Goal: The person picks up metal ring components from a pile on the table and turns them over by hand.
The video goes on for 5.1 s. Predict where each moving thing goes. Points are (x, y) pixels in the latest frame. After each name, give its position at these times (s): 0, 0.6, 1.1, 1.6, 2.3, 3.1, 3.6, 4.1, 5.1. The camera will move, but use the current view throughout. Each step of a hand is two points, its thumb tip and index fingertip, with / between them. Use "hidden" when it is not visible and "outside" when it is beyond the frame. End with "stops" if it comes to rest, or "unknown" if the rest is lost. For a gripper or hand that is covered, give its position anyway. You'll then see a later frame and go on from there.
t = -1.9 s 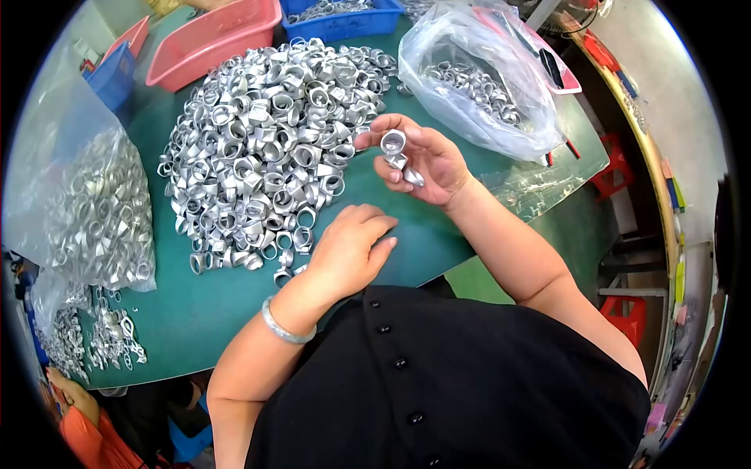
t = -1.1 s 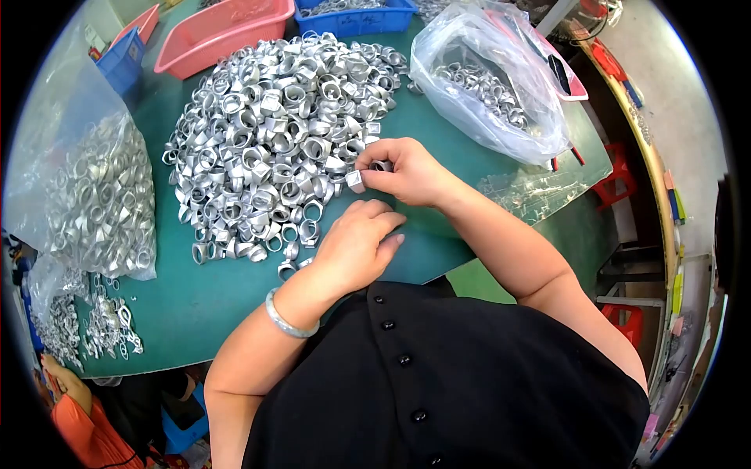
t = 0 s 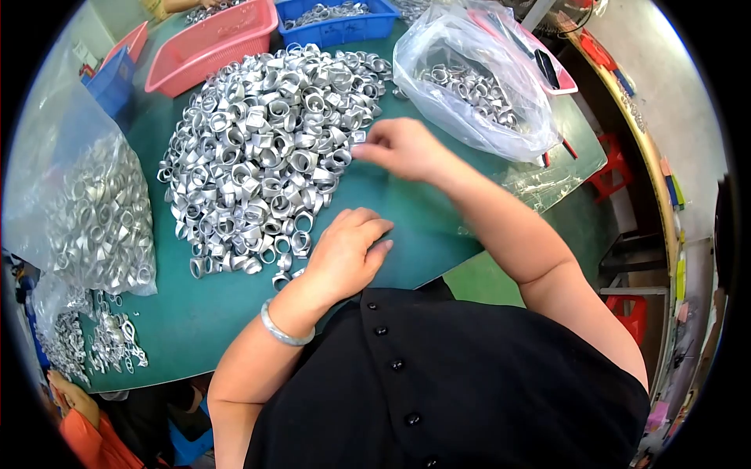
handful of silver rings: hidden (346, 159) (371, 161) (371, 162) (371, 164) (374, 170) (373, 193) (347, 185) (345, 186)
right hand: (357, 154)/(373, 149) (349, 166)/(350, 141) (371, 160)/(351, 145) (342, 180)/(338, 173) (368, 147)/(359, 145) (379, 146)/(357, 156) (350, 184)/(353, 187) (342, 198)/(329, 183) (339, 203)/(329, 187)

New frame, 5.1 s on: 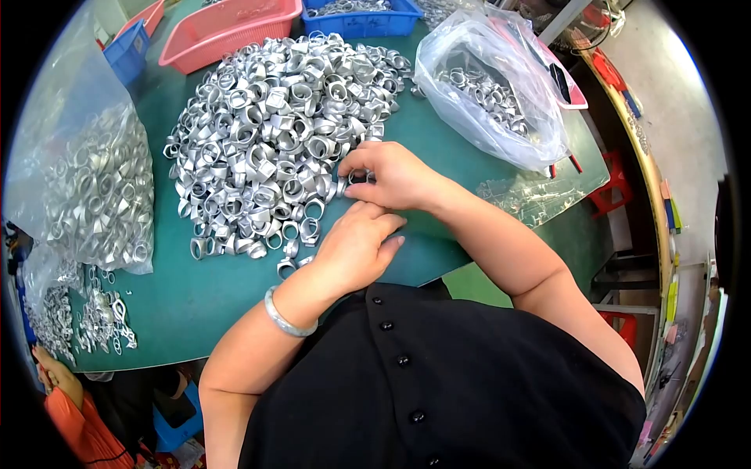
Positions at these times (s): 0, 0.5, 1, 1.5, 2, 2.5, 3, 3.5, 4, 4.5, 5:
handful of silver rings: (360, 177) (385, 165) (370, 180) (425, 162) (466, 142) hidden hidden hidden hidden hidden hidden
silver metal ring: hidden hidden hidden hidden hidden hidden hidden (421, 184) (421, 184) (441, 195) (449, 140)
handful of silver rings: hidden hidden hidden hidden hidden hidden hidden hidden (404, 144) (423, 148) (446, 154)
left hand: (397, 240)/(401, 222) (398, 240)/(403, 222) (397, 241)/(402, 224) (397, 240)/(402, 223) (405, 232)/(406, 205) (394, 210)/(407, 215) (395, 214)/(406, 215) stops
right hand: (352, 193)/(344, 177) (362, 179)/(358, 172) (360, 175)/(359, 179) (418, 145)/(411, 152) (457, 128)/(447, 131) (483, 77)/(482, 76) (372, 120)/(387, 107) (411, 104)/(406, 102) (411, 156)/(405, 147) (442, 202)/(439, 178) (439, 128)/(428, 132)

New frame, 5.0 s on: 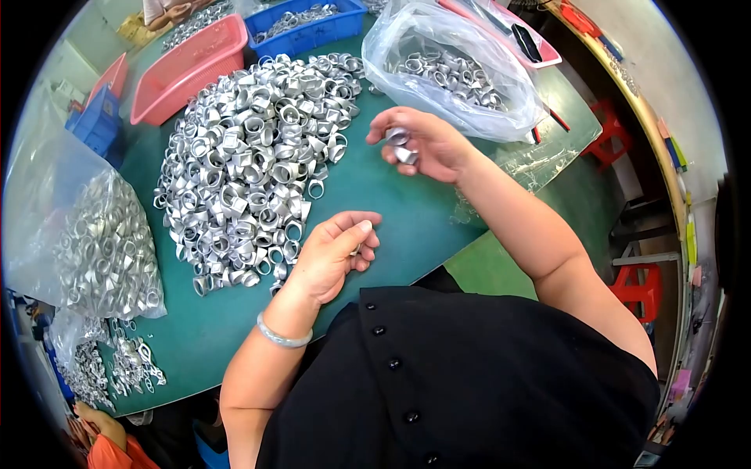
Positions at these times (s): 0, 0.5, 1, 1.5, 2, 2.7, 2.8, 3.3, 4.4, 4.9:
handful of silver rings: (402, 150) (358, 148) (376, 151) (355, 145) (384, 156) (401, 163) (401, 168) (390, 157) (417, 156) hidden
silver metal ring: hidden hidden hidden (340, 151) (367, 169) (368, 174) (368, 174) (368, 174) (407, 128) hidden
right hand: (388, 126)/(379, 132) (349, 146)/(346, 144) (352, 133)/(350, 130) (350, 161)/(349, 144) (384, 172)/(383, 152) (404, 185)/(387, 169) (405, 188)/(387, 171) (373, 173)/(373, 158) (405, 124)/(394, 142) (454, 55)/(451, 37)

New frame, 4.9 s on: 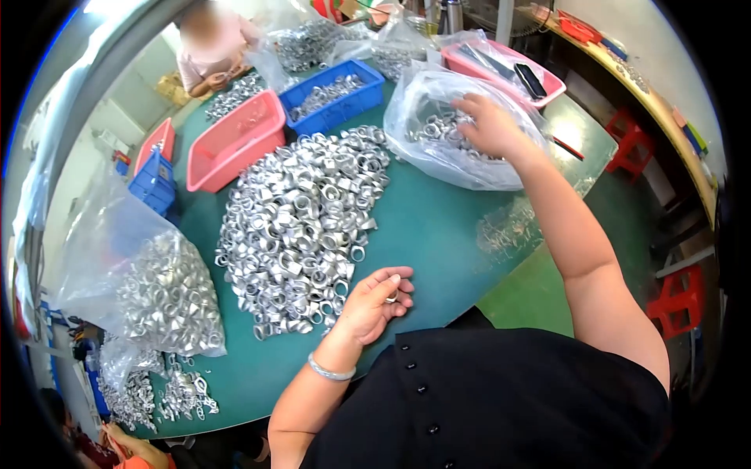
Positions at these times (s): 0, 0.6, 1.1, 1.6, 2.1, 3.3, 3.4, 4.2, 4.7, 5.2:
left hand: (394, 277)/(409, 272) (317, 260)/(351, 244) (314, 356)/(296, 340) (313, 352)/(293, 338) (308, 351)/(292, 337) (313, 347)/(302, 334) (313, 347)/(302, 334) unknown
right hand: (458, 120)/(454, 102) (354, 279)/(344, 277) (253, 103)/(257, 107) (246, 71)/(250, 70) (331, 231)/(323, 222) (308, 234)/(306, 218) (306, 238)/(303, 216) (288, 231)/(284, 223) (288, 227)/(294, 216) (289, 225)/(288, 215)

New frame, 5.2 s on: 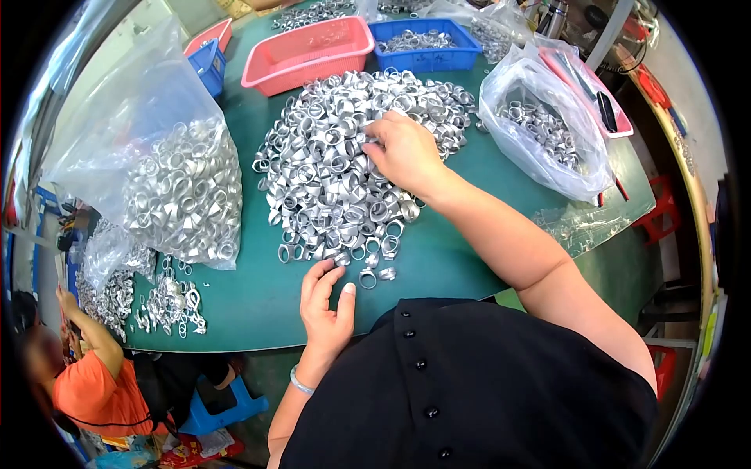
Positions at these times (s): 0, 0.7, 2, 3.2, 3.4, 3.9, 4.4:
handful of silver rings: hidden (373, 151) (367, 222) (356, 288) (368, 291) (372, 275) (357, 289)
left hand: (349, 287)/(342, 270) (340, 278)/(337, 259) (347, 239)/(358, 217) (350, 257)/(365, 251) (363, 258)/(380, 252) (381, 278)/(375, 250) (351, 272)/(359, 255)
right hand: (369, 145)/(371, 135) (374, 160)/(376, 152) (387, 226)/(370, 190) (403, 251)/(398, 245) (401, 264)/(395, 257) (407, 248)/(402, 238) (406, 251)/(405, 244)

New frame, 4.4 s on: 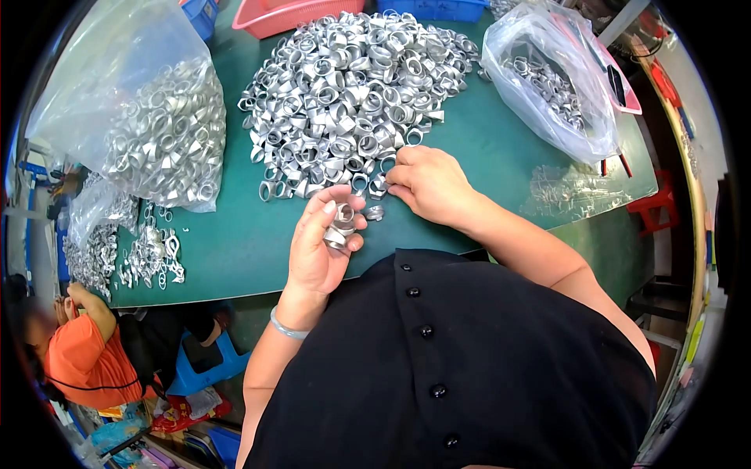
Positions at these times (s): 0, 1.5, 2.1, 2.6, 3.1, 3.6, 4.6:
handful of silver rings: (339, 226) (356, 226) (343, 269) (366, 278) (334, 250) (351, 254) (321, 263)
silver signet ring: (374, 213) hidden (374, 214) (387, 192) (394, 191) hidden hidden
left hand: (333, 205)/(343, 188) (350, 201)/(364, 195) (360, 273)/(360, 258) (375, 289)/(370, 277) (325, 231)/(334, 244) (329, 229)/(354, 216) (300, 239)/(321, 228)
right hand: (396, 190)/(395, 182) (381, 195)/(375, 191) (389, 217)/(379, 204) (399, 188)/(391, 192) (404, 181)/(395, 190) (363, 208)/(352, 194) (371, 196)/(361, 195)

